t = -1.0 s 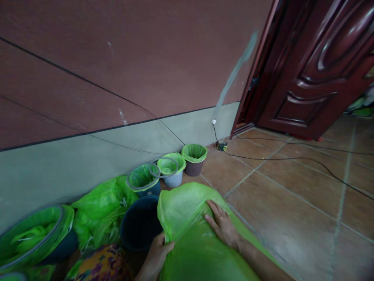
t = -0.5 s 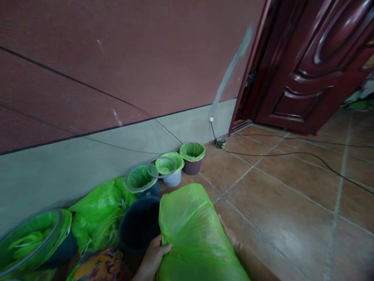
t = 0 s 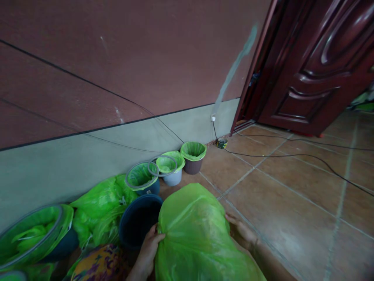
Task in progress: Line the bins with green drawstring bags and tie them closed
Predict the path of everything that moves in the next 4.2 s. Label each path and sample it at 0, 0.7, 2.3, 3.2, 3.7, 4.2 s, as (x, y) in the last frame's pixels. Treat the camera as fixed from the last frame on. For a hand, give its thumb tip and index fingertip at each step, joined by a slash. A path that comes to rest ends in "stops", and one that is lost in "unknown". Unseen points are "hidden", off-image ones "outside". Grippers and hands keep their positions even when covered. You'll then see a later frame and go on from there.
green drawstring bag: (196, 234) (201, 217) (198, 233) (203, 235) (232, 235) (226, 238)
left hand: (166, 236)/(166, 222) (144, 203)/(143, 187) (166, 221)/(166, 217) (236, 232)/(223, 209) (200, 226)/(195, 208) (190, 229)/(192, 227)

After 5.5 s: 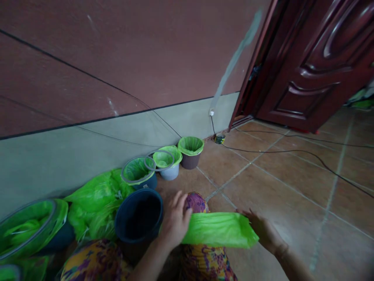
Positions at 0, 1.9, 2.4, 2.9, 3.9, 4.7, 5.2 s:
green drawstring bag: (215, 229) (189, 233) (172, 237) (166, 237) hidden (139, 209) (140, 207)
left hand: (186, 211)/(186, 196) (168, 215)/(168, 226) (133, 230)/(136, 228) (103, 239)/(115, 225) unknown

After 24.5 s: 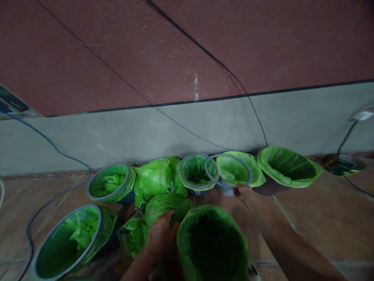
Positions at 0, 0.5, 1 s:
gray plastic bin ring: hidden (225, 236) (213, 246)
left hand: (175, 222)/(173, 212) (196, 220)/(197, 218) (183, 238)/(184, 243)

